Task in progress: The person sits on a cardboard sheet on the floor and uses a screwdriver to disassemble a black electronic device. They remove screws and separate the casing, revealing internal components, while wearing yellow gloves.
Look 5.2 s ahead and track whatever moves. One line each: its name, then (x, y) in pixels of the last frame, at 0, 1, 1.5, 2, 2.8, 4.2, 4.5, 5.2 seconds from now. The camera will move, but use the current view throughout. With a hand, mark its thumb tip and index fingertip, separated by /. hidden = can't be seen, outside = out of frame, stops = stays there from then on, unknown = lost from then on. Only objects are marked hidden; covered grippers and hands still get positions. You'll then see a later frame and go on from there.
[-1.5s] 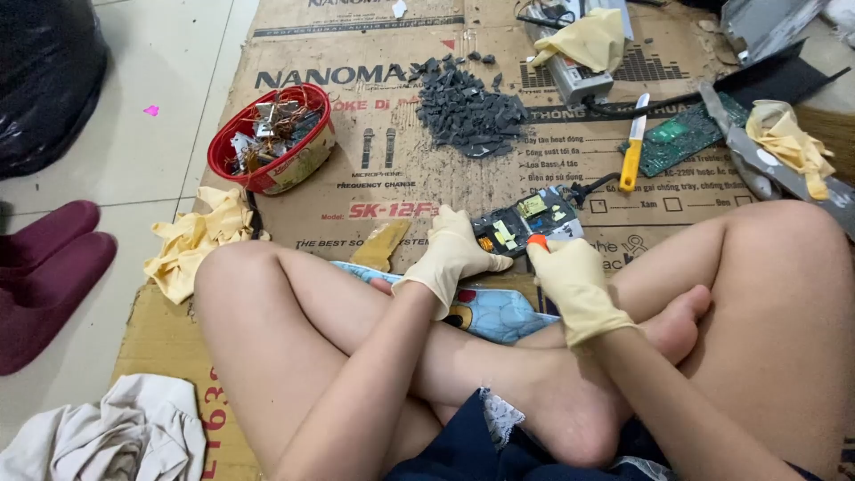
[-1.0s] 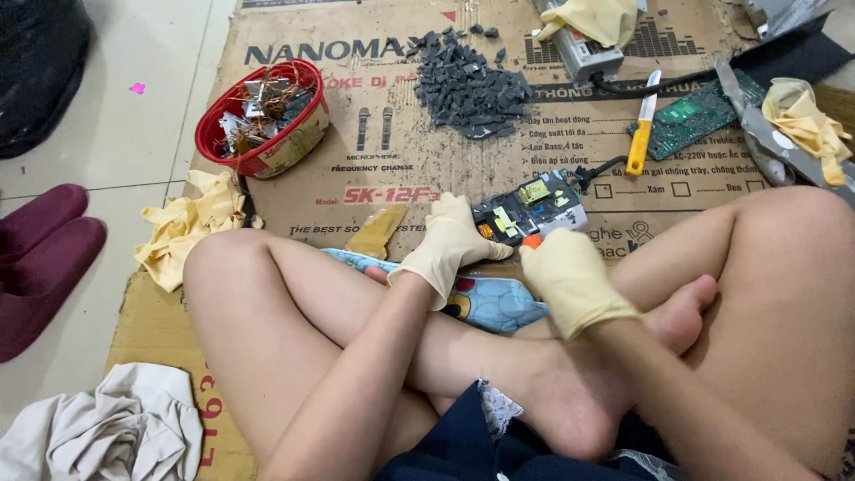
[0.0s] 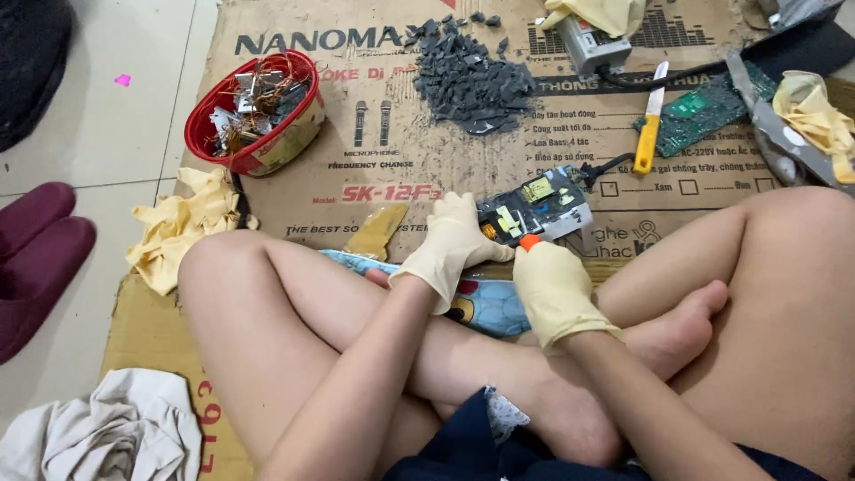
orange and blue screwdriver: (530, 243) (539, 241) (563, 234) (564, 228) (568, 222) (558, 231) (559, 231) (566, 226)
black electronic device with exposed circuit board: (528, 214) (529, 211) (538, 207) (545, 209) (520, 220) stops
small dark gray fragment: hidden hidden hidden hidden (485, 221) (521, 234) (512, 232) (375, 184)
left hand: (513, 259)/(467, 209) (516, 260)/(469, 213) (520, 205)/(499, 189) (545, 192)/(530, 184) (475, 220)/(492, 207) (508, 229)/(516, 216) (496, 225)/(509, 215) (400, 189)/(393, 219)
right hand: (497, 263)/(517, 272) (517, 257)/(540, 268) (547, 238)/(561, 254) (549, 230)/(559, 250) (558, 227)/(550, 254) (548, 237)/(550, 262) (552, 236)/(549, 262) (558, 232)/(558, 253)

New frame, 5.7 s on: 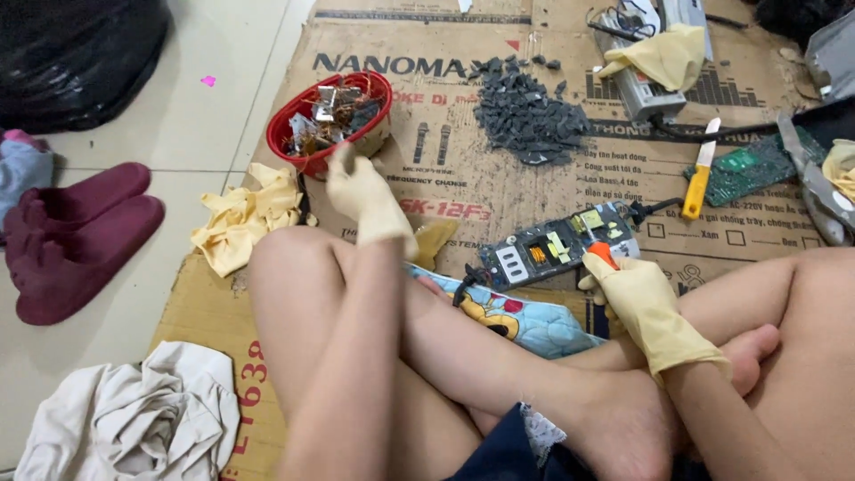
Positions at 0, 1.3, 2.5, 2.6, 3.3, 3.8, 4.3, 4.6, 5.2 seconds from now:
orange and blue screwdriver: (603, 254) (599, 266) (570, 268) (578, 267) (571, 272) (579, 265) (617, 258) (640, 262) (638, 278)
black electronic device with exposed circuit board: (558, 246) (567, 245) (568, 246) (565, 246) (567, 246) (570, 243) (572, 246) (586, 250) (575, 266)
left hand: (360, 154)/(347, 144) (545, 288)/(531, 230) (539, 291)/(521, 237) (537, 293)/(521, 240) (538, 294)/(521, 242) (545, 288)/(525, 233) (573, 257)/(562, 249) (594, 277)/(587, 263) (593, 270)/(584, 246)
right hand: (593, 257)/(591, 280) (605, 269)/(614, 273) (574, 264)/(590, 295) (579, 254)/(606, 282) (576, 260)/(595, 290) (573, 267)/(572, 298) (632, 254)/(592, 284) (666, 256)/(620, 285) (666, 275)/(617, 299)

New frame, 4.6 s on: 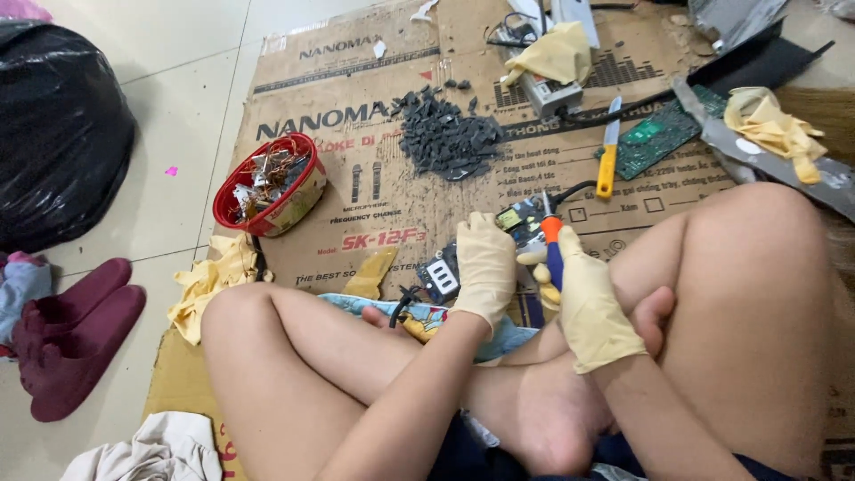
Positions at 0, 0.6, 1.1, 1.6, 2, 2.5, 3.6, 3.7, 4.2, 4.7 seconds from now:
orange and blue screwdriver: (552, 234) (547, 248) (552, 246) (551, 255) (547, 254) (559, 245) (554, 224) stops
black electronic device with exposed circuit board: (508, 234) (535, 267) (544, 262) (564, 282) (527, 290) (528, 291) (523, 270) (523, 272) (522, 270) (520, 276)
left hand: (524, 257)/(515, 246) (527, 251)/(514, 231) (515, 258)/(499, 230) (512, 256)/(519, 230) (512, 252)/(504, 240) (513, 247)/(495, 240) (533, 230)/(504, 208) (537, 229)/(505, 207) (528, 225)/(487, 202) (519, 208)/(506, 209)
right hand: (571, 223)/(541, 259) (569, 240)/(535, 272) (570, 238)/(537, 272) (572, 245)/(534, 281) (567, 237)/(544, 277) (581, 230)/(534, 268) (575, 207)/(535, 245) (577, 206)/(537, 244) (573, 204)/(534, 243) (573, 206)/(547, 246)

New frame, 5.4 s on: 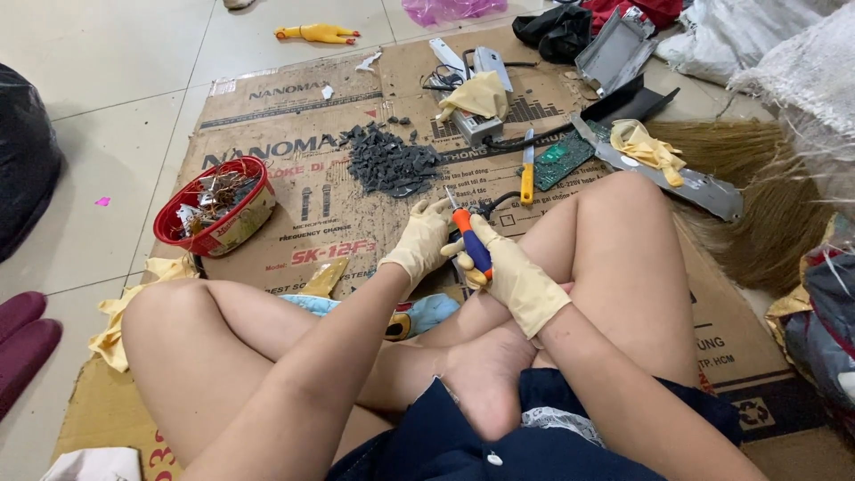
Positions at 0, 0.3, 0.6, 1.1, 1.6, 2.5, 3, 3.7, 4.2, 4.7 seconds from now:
orange and blue screwdriver: (465, 226) (463, 223) (464, 224) (461, 222) (455, 225) (442, 259) (441, 257) (436, 259) (432, 266) (435, 269)
black electronic device with exposed circuit board: (434, 244) (434, 244) (434, 244) (434, 244) (413, 254) (430, 243) (426, 243) (435, 242) (430, 240) (428, 240)
left hand: (470, 244)/(455, 227) (446, 243)/(447, 221) (410, 211)/(406, 209) (383, 225)/(381, 231) (400, 239)/(399, 250) (426, 285)/(397, 253) (425, 286)/(396, 254) (421, 280)/(394, 248) stops
right hand: (480, 209)/(453, 247) (475, 207)/(454, 244) (480, 208)/(459, 244) (474, 206)/(448, 242) (463, 211)/(458, 242) (443, 260)/(460, 261) (441, 255)/(468, 259) (435, 260)/(453, 272) (437, 264)/(451, 276) (435, 266)/(454, 280)

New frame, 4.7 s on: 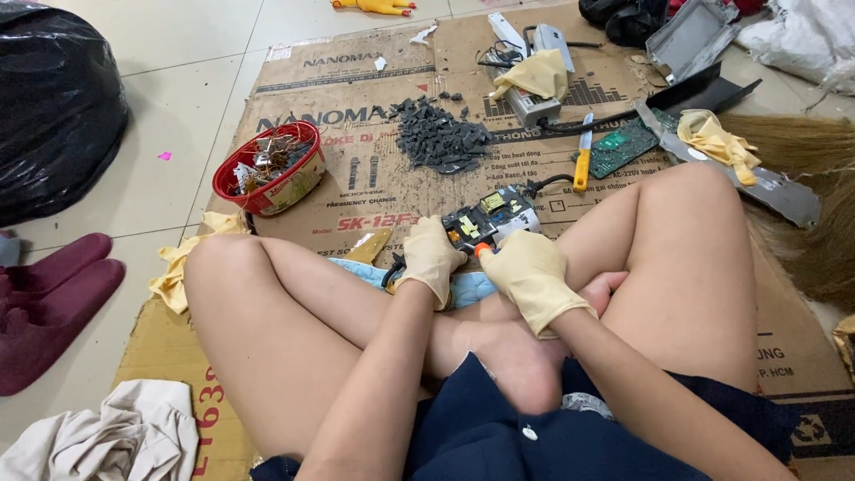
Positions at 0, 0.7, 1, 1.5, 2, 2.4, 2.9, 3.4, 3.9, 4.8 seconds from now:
orange and blue screwdriver: (484, 251) (480, 251) (478, 255) (478, 243) (477, 243) (479, 232) (497, 218) (513, 221) (565, 196) (527, 223)
black electronic device with exposed circuit board: (482, 220) (483, 217) (482, 220) (472, 207) (472, 209) (480, 199) (482, 200) (491, 202) stops
left hand: (460, 258)/(437, 229) (457, 259)/(436, 226) (455, 257)/(436, 225) (457, 253)/(431, 225) (462, 252)/(429, 224) (448, 227)/(434, 201) (447, 241)/(437, 204) (460, 241)/(450, 201) (461, 235)/(458, 196) (451, 245)/(450, 201)
right hand: (485, 247)/(502, 264) (478, 249)/(501, 262) (472, 263)/(492, 265) (478, 247)/(491, 251) (476, 249)/(488, 249) (478, 242)/(491, 243) (492, 229)/(508, 228) (511, 227)/(523, 233) (517, 223)/(529, 231) (529, 224)/(536, 225)

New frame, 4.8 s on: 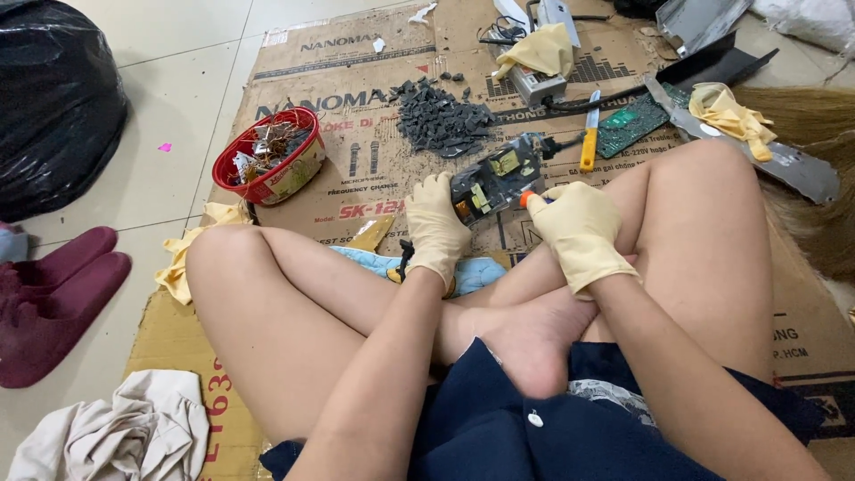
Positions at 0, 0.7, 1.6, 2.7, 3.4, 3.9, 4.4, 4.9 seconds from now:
orange and blue screwdriver: (529, 200) (527, 203) (523, 200) (514, 186) (512, 224) (524, 228) (529, 225) (509, 220)
black electronic device with exposed circuit board: (492, 184) (485, 183) (487, 181) (476, 187) (482, 201) (490, 205) stops
left hand: (452, 226)/(449, 180) (447, 227)/(444, 181) (448, 228)/(445, 181) (453, 227)/(442, 201) (485, 254)/(448, 223) (473, 252)/(443, 232) (471, 256)/(444, 238) (475, 252)/(448, 238)
right hand: (531, 201)/(539, 202) (532, 202)/(540, 206) (524, 180)/(538, 187) (521, 180)/(524, 196) (513, 228)/(528, 233) (527, 229)/(541, 237) (531, 225)/(543, 235) (521, 219)/(537, 228)

